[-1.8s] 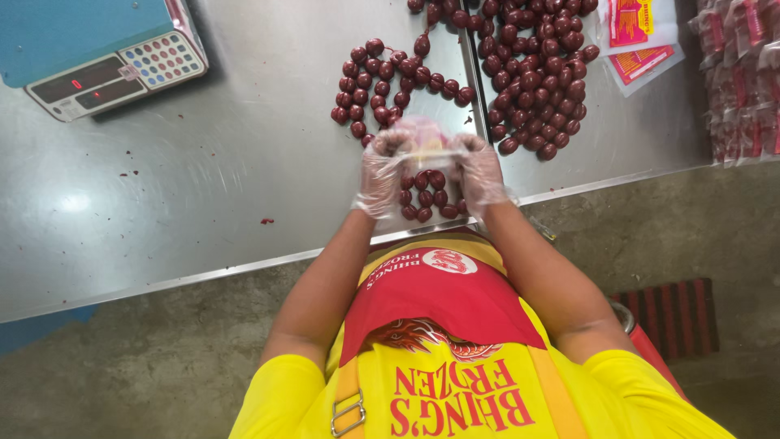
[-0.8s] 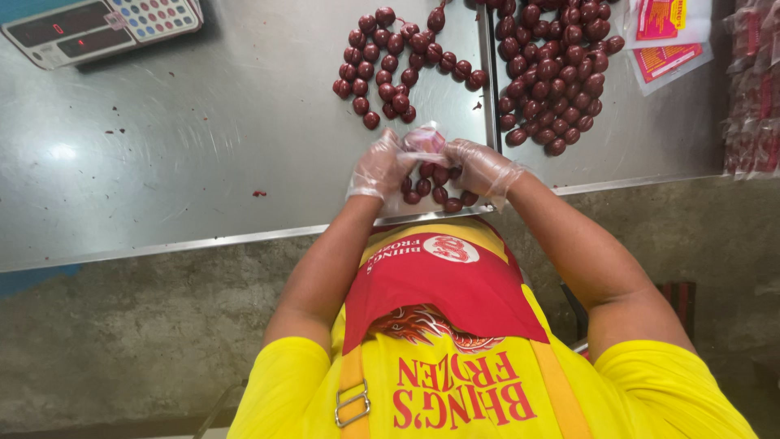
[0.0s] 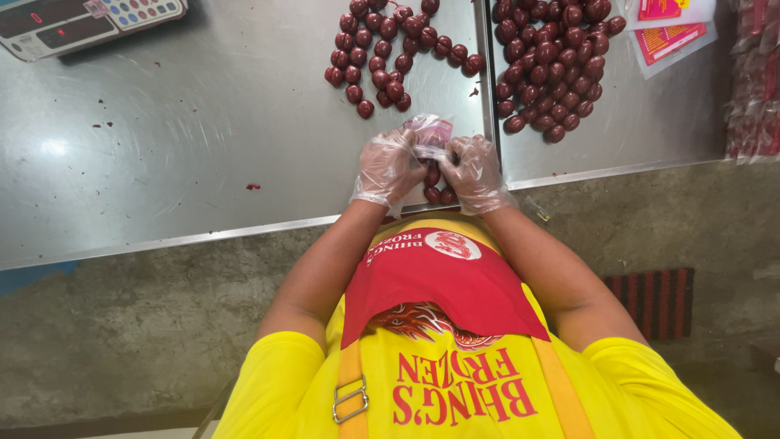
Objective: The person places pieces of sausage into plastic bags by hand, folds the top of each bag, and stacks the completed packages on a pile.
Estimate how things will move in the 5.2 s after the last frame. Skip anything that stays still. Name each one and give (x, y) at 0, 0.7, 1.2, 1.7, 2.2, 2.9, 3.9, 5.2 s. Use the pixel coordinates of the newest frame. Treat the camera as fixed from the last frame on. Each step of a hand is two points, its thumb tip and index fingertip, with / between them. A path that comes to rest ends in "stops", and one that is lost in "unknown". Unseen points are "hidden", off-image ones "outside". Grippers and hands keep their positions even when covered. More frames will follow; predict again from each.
printed plastic bag: (429, 137) (422, 142) (424, 144) (428, 140) (437, 141) (438, 138) (452, 158) (428, 121)
short string of red sausages: (436, 182) (422, 178) (422, 168) (427, 138) (437, 136) (440, 133) (459, 157) hidden
left hand: (427, 162)/(412, 145) (418, 191)/(417, 149) (423, 194)/(424, 156) (409, 169)/(423, 151) (411, 170)/(423, 155) (416, 158)/(428, 156) (439, 171)/(439, 147) (427, 121)/(427, 102)
right hand: (443, 156)/(453, 159) (434, 159)/(451, 157) (436, 201)/(427, 169) (428, 180)/(423, 152) (465, 161)/(452, 147) (462, 169)/(458, 161) (485, 168)/(499, 123) (468, 119)/(475, 96)

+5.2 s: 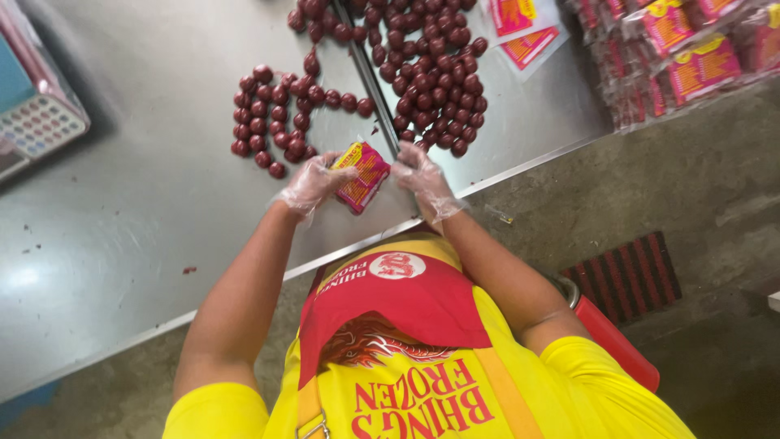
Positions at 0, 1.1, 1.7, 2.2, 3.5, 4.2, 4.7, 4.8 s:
printed plastic bag: (517, 13) (517, 13) (517, 13) (517, 13) (517, 13) (517, 13) outside outside
short string of red sausages: hidden hidden (435, 112) (409, 159) (336, 207) (373, 190) (323, 232) (323, 232)
left hand: (359, 176)/(356, 159) (351, 188)/(351, 182) (441, 99)/(407, 67) (397, 155)/(397, 149) (332, 211)/(297, 191) (364, 213)/(336, 186) (375, 202)/(361, 178) (374, 201)/(360, 178)

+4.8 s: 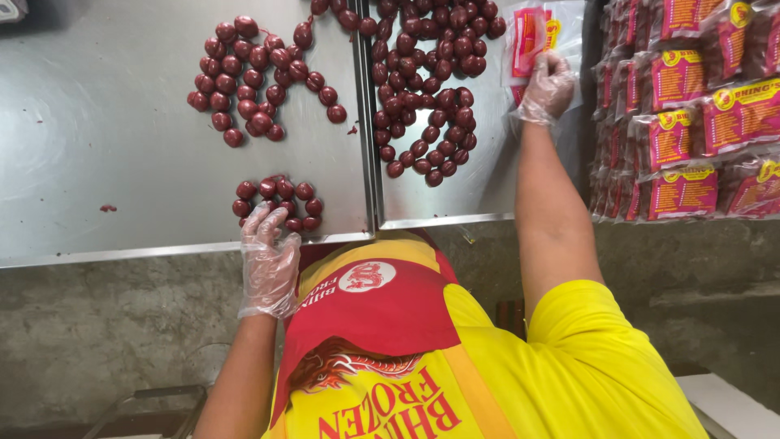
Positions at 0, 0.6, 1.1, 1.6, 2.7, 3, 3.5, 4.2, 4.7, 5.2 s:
printed plastic bag: (536, 40) (401, 132) (226, 208) (250, 215) (217, 212) (199, 230) (233, 232) (201, 288) (204, 248) (215, 245)
short string of red sausages: (279, 205) (279, 205) (279, 205) (279, 205) (279, 205) (279, 205) (279, 205) (279, 205) (279, 205) (267, 264)
left hand: (297, 239)/(286, 213) (345, 191)/(319, 138) (240, 192)/(233, 167) (261, 222)/(263, 202) (231, 203)/(212, 189) (223, 222)/(220, 206) (249, 217)/(245, 213) (215, 263)/(225, 263) (243, 260)/(230, 237) (236, 225)/(229, 218)
right hand: (535, 58)/(538, 60) (451, 114)/(449, 122) (276, 222)/(282, 222) (305, 181)/(305, 189) (303, 206)/(300, 209) (289, 214)/(274, 215) (294, 212)/(302, 214) (265, 256)/(275, 262) (263, 248)/(276, 233) (284, 258)/(276, 247)

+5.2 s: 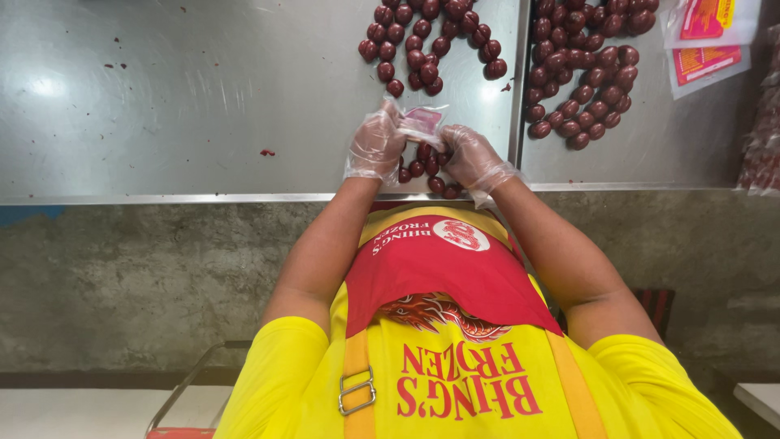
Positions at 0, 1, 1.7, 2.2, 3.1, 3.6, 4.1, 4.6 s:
printed plastic bag: (420, 124) (419, 122) (409, 132) (406, 131) (411, 123) (415, 126) (421, 131) (421, 137)
short string of red sausages: (428, 168) (419, 163) (418, 155) (414, 138) (411, 121) (417, 124) (419, 125) (416, 137)
left hand: (406, 124)/(397, 117) (409, 141)/(398, 135) (408, 183)/(414, 147) (410, 173)/(411, 143) (394, 153)/(399, 135) (400, 152)/(416, 124) (401, 145)/(419, 137) (392, 141)/(396, 105)
right hand: (445, 164)/(440, 152) (418, 154)/(446, 146) (434, 188)/(419, 142) (422, 172)/(414, 139) (440, 148)/(433, 134) (427, 159)/(432, 146) (447, 147)/(444, 140) (452, 129)/(445, 123)

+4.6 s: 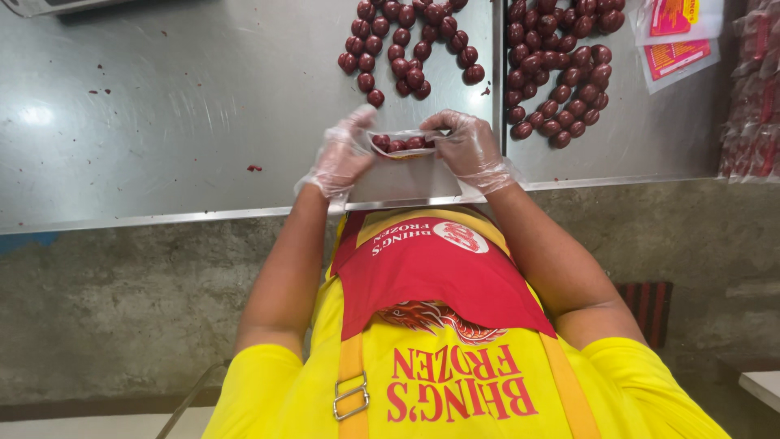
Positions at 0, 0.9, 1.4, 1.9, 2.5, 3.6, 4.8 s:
printed plastic bag: (403, 144) (406, 161) (419, 169) (450, 131) (755, 110) outside hidden
short string of red sausages: (362, 45) (362, 45) (362, 45) (362, 45) (362, 45) (362, 45) (345, 150)
left hand: (375, 149)/(377, 114) (388, 164)/(381, 159) (407, 172)/(407, 152) (439, 122)/(442, 113) (509, 133)/(508, 124) (427, 133)/(424, 131) (335, 120)/(342, 111)
right hand: (433, 134)/(426, 129) (422, 159)/(427, 153) (428, 152)/(422, 129) (483, 143)/(466, 136) outside/(776, 93) outside (397, 61)/(382, 74)

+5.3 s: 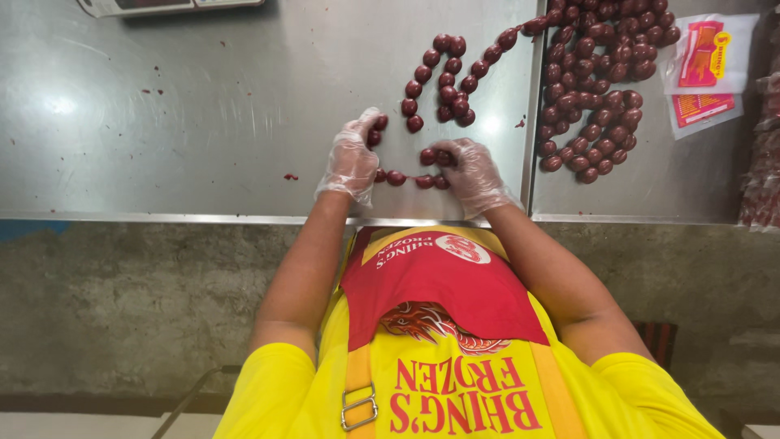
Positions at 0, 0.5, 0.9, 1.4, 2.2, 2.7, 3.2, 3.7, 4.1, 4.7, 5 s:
short string of red sausages: (403, 172) (414, 178) (412, 166) (424, 160) stops
printed plastic bag: (711, 52) (711, 52) (711, 52) (711, 52) (721, 55) (682, 45) (713, 30) (530, 109) (454, 111) (423, 102) (425, 115)
stack of empty printed bags: (713, 55) (713, 55) (713, 55) (713, 55) (713, 55) (713, 55) (724, 33) (709, 35) stops
left hand: (365, 152)/(379, 117) (385, 189)/(403, 164) (395, 183)/(388, 143) (413, 182)/(376, 147) (422, 148)/(407, 128) (441, 140)/(432, 124) (531, 116)/(527, 84) (517, 106)/(509, 109) (463, 131)/(427, 59) (409, 117)/(409, 90) (425, 127)/(425, 107)
right hand: (446, 166)/(431, 151) (444, 165)/(435, 146) (439, 173)/(432, 142) (448, 199)/(446, 173) (692, 73)/(716, 63) (694, 53)/(689, 58) (731, 38)/(720, 44) (575, 130)/(548, 138) (474, 116)/(474, 130) (427, 130)/(432, 135) (458, 116)/(469, 88)

